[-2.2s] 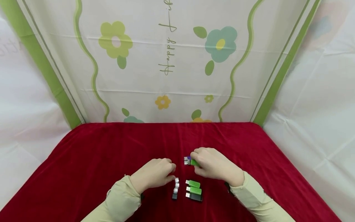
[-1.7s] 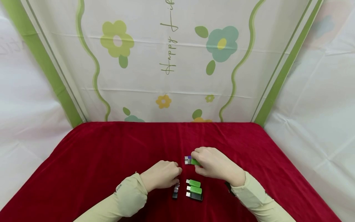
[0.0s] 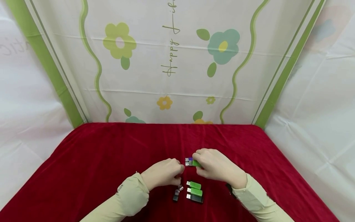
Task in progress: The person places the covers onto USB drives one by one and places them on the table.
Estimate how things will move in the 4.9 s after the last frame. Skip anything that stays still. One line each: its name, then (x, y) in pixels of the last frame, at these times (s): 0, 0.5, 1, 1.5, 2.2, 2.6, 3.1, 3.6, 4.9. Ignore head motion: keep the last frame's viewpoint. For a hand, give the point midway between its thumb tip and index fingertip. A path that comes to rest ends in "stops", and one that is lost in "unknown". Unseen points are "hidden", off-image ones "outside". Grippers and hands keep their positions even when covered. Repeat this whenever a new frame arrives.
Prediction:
green USB drive: (196, 164) (198, 160) (199, 157) (198, 156) (194, 160) (194, 160) (194, 160) (192, 161) (188, 161)
left hand: (176, 179) (175, 167) (178, 161) (179, 162) stops
right hand: (201, 167) (202, 164) (201, 161) (200, 159) (197, 163) (198, 162) (197, 163) (195, 164) (192, 161)

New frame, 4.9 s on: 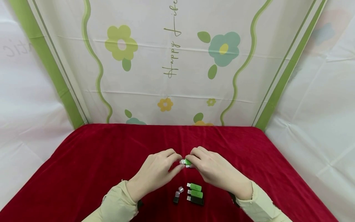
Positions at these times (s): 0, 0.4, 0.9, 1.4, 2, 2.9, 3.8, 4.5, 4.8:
green USB drive: (189, 162) (189, 161) (189, 162) (188, 162) (187, 165) (188, 165) (191, 170) stops
clear USB cap: (182, 162) (182, 162) (182, 162) (183, 163) (182, 165) (183, 165) (188, 170) stops
left hand: (182, 165) (182, 166) (182, 166) (182, 167) (181, 169) (176, 170) (169, 174) (170, 176) (170, 177)
right hand: (193, 163) (194, 162) (194, 162) (193, 163) (192, 166) (191, 167) (196, 172) (197, 171) (198, 183)

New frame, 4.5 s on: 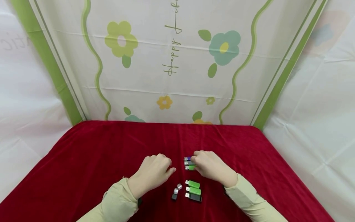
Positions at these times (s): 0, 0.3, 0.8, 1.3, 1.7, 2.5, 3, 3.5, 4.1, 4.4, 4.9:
green USB drive: (193, 184) (193, 184) (192, 184) (192, 184) (191, 183) (191, 179) (197, 167) (195, 168) (194, 168) (194, 168) (196, 164)
left hand: (169, 173) (170, 175) (171, 175) (170, 176) (170, 176) (170, 178) (178, 187) (179, 191) (180, 193) (178, 190) (181, 175)
right hand: (196, 169) (197, 181) (196, 185) (197, 183) (198, 183) (199, 181) (205, 169) stops

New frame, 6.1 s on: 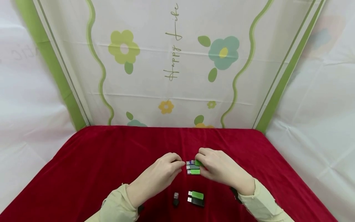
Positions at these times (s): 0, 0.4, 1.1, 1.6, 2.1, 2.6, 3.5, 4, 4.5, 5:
green USB drive: (197, 163) (197, 164) (193, 164) (193, 164) (192, 165) (192, 166) (191, 165) (189, 164) stops
right hand: (204, 167) (203, 167) (198, 167) (197, 167) (196, 168) (197, 168) (194, 167) (194, 165) (195, 164) (196, 163)

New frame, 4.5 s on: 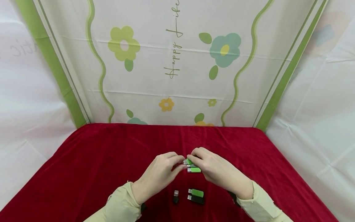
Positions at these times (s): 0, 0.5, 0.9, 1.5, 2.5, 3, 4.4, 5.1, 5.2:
green USB drive: (189, 162) (189, 162) (191, 166) (192, 167) (194, 173) stops
clear USB cap: (185, 162) (185, 162) (186, 167) (187, 168) (190, 174) stops
left hand: (186, 168) (186, 168) (185, 172) (183, 172) (178, 177) (178, 179) (177, 182) stops
right hand: (196, 163) (196, 162) (193, 168) (194, 171) (199, 176) (198, 176) (200, 194) (200, 188) (200, 188)

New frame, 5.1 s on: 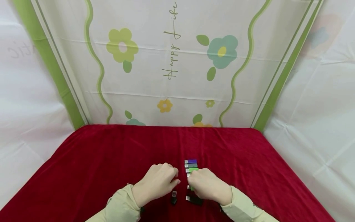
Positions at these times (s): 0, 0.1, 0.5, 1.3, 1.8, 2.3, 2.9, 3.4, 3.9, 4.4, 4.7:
green USB drive: (192, 188) (192, 188) (193, 187) (196, 175) (196, 175) (196, 176) (196, 175) (196, 174) (197, 173) (197, 171) (197, 165)
clear USB cap: (174, 194) (174, 194) (174, 194) hidden hidden hidden hidden hidden hidden hidden (179, 158)
left hand: (174, 184) (174, 184) (173, 183) (173, 195) (173, 195) (171, 198) (174, 198) (171, 195) (172, 188) (178, 175) (181, 163)
right hand: (197, 188) (197, 188) (199, 189) (203, 178) (202, 178) (201, 179) (202, 178) (202, 178) (204, 177) (202, 176) (200, 169)

